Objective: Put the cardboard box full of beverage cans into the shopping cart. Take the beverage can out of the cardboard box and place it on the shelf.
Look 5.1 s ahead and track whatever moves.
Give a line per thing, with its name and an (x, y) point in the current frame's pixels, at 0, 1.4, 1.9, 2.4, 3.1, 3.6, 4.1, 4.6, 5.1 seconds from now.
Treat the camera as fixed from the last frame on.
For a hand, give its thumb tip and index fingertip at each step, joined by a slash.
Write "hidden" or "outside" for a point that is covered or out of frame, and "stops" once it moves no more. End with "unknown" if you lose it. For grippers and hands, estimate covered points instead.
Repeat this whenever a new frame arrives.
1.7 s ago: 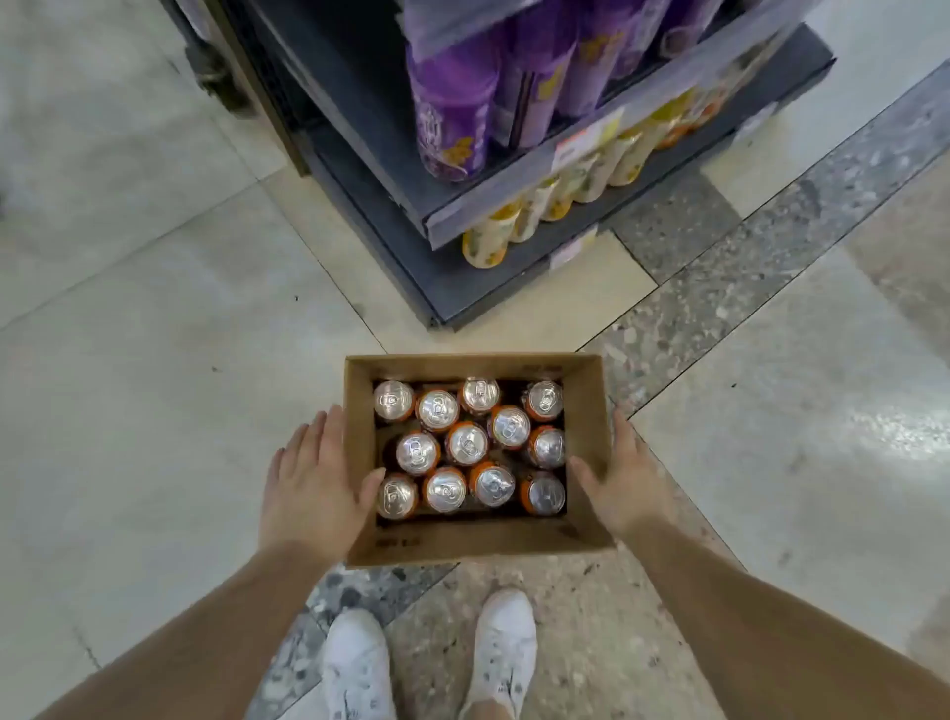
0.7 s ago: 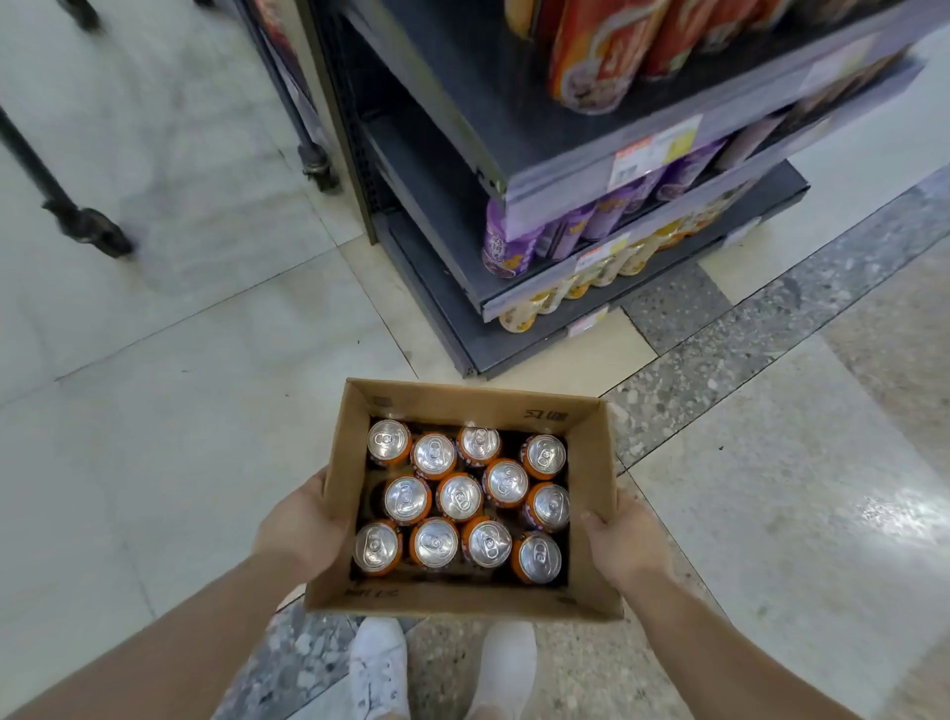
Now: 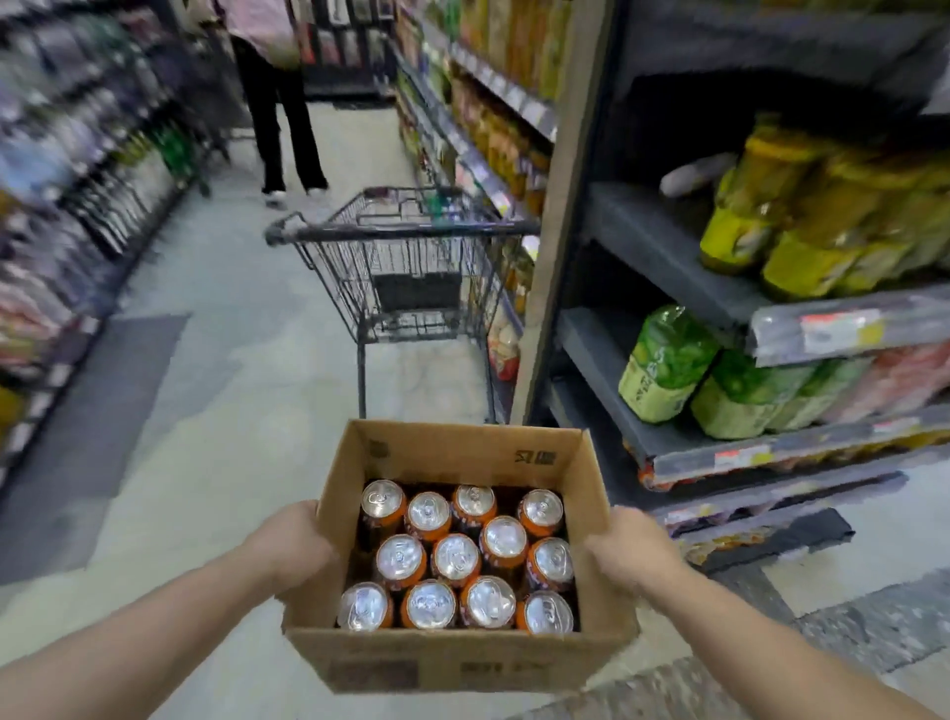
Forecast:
open cardboard box: (463, 552) (251, 122) (281, 80) (321, 67) (391, 160) (409, 211) (402, 231) (399, 226) (399, 213)
orange Fanta can: (487, 603) hidden hidden hidden (379, 169) (391, 218) (393, 235) stops
orange Fanta can: (503, 543) hidden hidden hidden (395, 165) (410, 217) (409, 232) (406, 227) (406, 222)
orange Fanta can: (456, 560) hidden hidden hidden (394, 173) (406, 218) (406, 236) stops
orange Fanta can: (429, 606) hidden hidden hidden (383, 178) (392, 220) (392, 241) stops
left hand: (342, 556)/(349, 544) (182, 81)/(193, 77) (242, 42)/(255, 43) (300, 38)/(310, 40) (383, 144)/(391, 148) unknown
right hand: (583, 537)/(589, 550) (366, 66)/(405, 68) (360, 48)/(390, 49) (379, 44)/(400, 48) (413, 173)/(407, 183) (411, 223)/(408, 232) (396, 249)/(404, 260) (395, 246)/(401, 254) (394, 228)/(413, 232)

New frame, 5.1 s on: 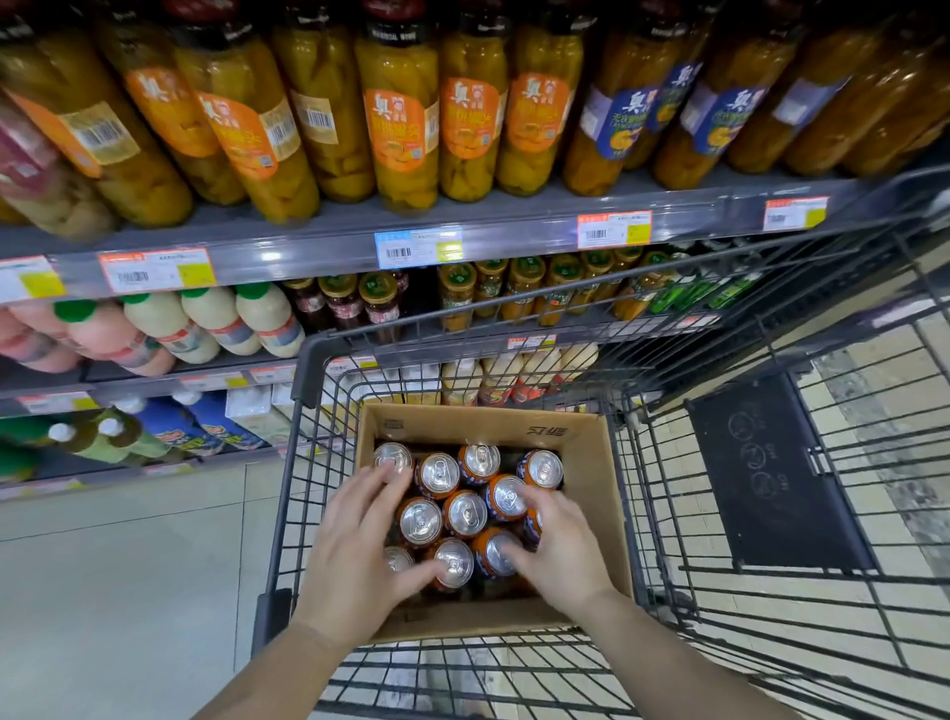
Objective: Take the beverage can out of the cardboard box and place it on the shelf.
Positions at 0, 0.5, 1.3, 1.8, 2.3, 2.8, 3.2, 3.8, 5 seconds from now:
orange Fanta can: (499, 554) (498, 552) (466, 506) (382, 504) (388, 509) (55, 453) hidden hidden hidden
orange Fanta can: (506, 497) (506, 497) (506, 497) (509, 497) (515, 495) (387, 418) hidden hidden hidden
left hand: (445, 562)/(405, 466) (463, 576)/(422, 476) (497, 550)/(469, 455) (433, 572)/(391, 476) (440, 576)/(395, 476) (228, 545)/(84, 375) unknown
right hand: (498, 540)/(514, 482) (497, 580)/(505, 525) (463, 560)/(473, 462) (496, 520)/(517, 454) (498, 522)/(518, 464) (364, 470)/(382, 330) unknown

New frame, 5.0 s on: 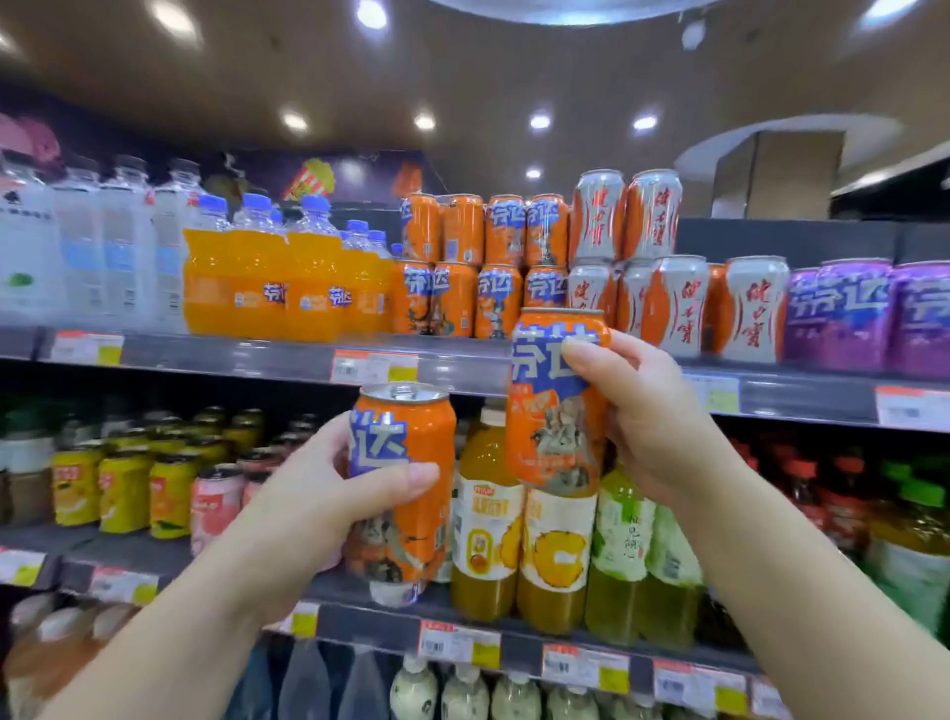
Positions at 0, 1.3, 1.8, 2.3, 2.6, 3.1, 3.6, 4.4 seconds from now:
orange Fanta can: (401, 484) (298, 420) (298, 422) (291, 410) (328, 388) (403, 355) (440, 281) (454, 301)
orange Fanta can: (557, 398) (431, 299) (420, 297) (394, 297) stops
left hand: (440, 475)/(422, 418) (314, 416)/(327, 373) (310, 413)/(320, 369) (293, 412)/(314, 370) (340, 380)/(352, 350) (427, 340)/(431, 313) (426, 297)/(388, 254) (405, 350)/(369, 287)
right hand: (556, 355)/(541, 346) (413, 290)/(451, 263) (419, 318)/(437, 241) (396, 310)/(406, 249) (398, 273)/(420, 206) (421, 351)/(421, 261) (425, 302)/(443, 230) (443, 330)/(466, 241)

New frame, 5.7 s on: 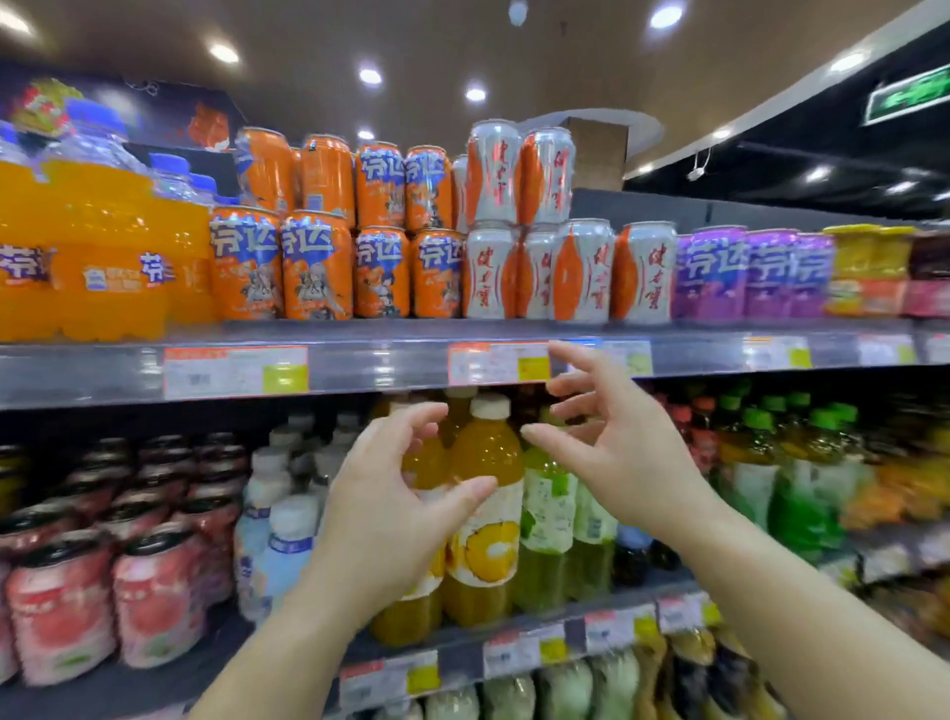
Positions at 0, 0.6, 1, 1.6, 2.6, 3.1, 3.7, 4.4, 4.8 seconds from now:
left hand: (492, 486)/(460, 403) outside outside outside outside outside outside outside outside
right hand: (522, 433)/(542, 342) outside outside outside outside outside outside outside outside

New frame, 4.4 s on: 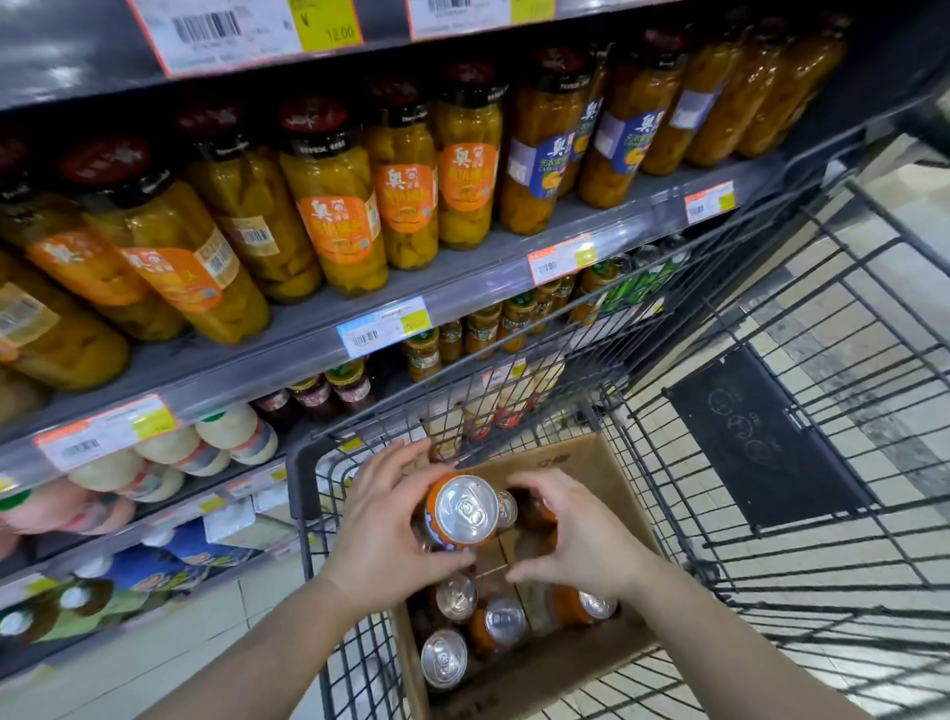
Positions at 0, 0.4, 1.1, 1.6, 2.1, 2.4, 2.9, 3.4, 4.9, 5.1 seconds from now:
orange Fanta can: (459, 512) (426, 516) (452, 523) (132, 541) hidden hidden hidden hidden hidden hidden
orange Fanta can: (497, 625) (496, 625) (537, 579) (441, 512) hidden hidden hidden hidden hidden hidden
left hand: (477, 556)/(456, 462) (441, 555)/(422, 461) (471, 572)/(455, 473) (245, 675)/(100, 431) unknown
right hand: (505, 584)/(502, 478) (522, 654)/(494, 587) (539, 629)/(522, 536) (426, 582)/(410, 364) unknown

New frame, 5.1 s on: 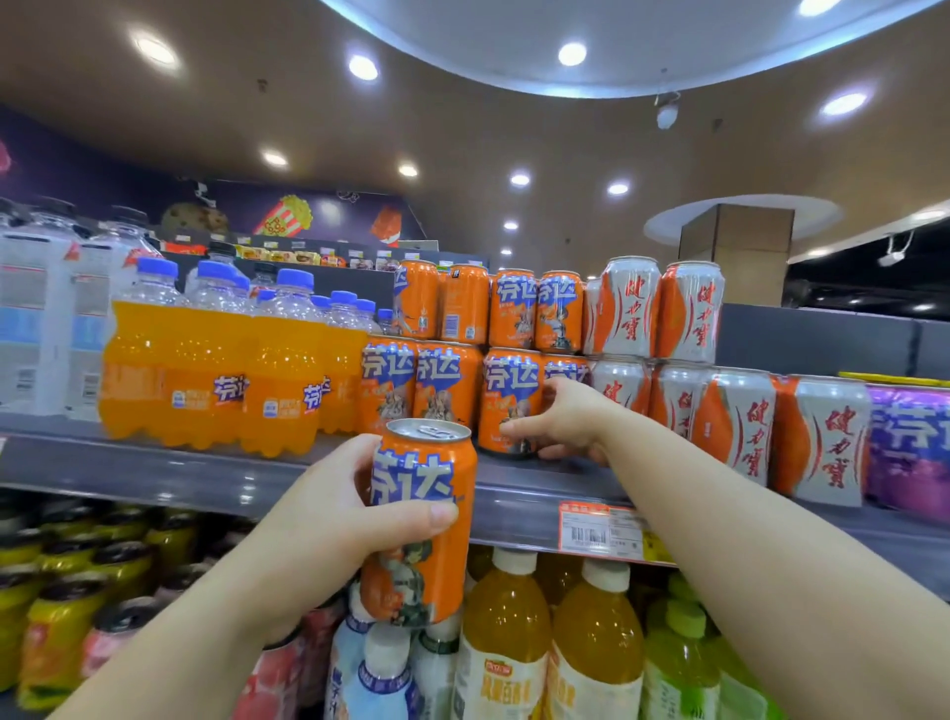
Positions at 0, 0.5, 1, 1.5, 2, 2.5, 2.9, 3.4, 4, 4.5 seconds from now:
orange Fanta can: (419, 521) (441, 523) (576, 383) (579, 410) (571, 411) (567, 407) (570, 405) (570, 405) hidden hidden
left hand: (456, 523)/(442, 460) (482, 521)/(463, 457) (548, 426)/(492, 354) (500, 495)/(441, 385) (504, 528)/(451, 401) (503, 533)/(452, 403) (562, 635)/(525, 494) outside unknown
right hand: (496, 432)/(524, 393) (505, 474)/(522, 395) (567, 412)/(570, 374) (567, 424)/(583, 398) (570, 438)/(609, 325) (570, 432)/(586, 338) (649, 483)/(662, 419) outside unknown

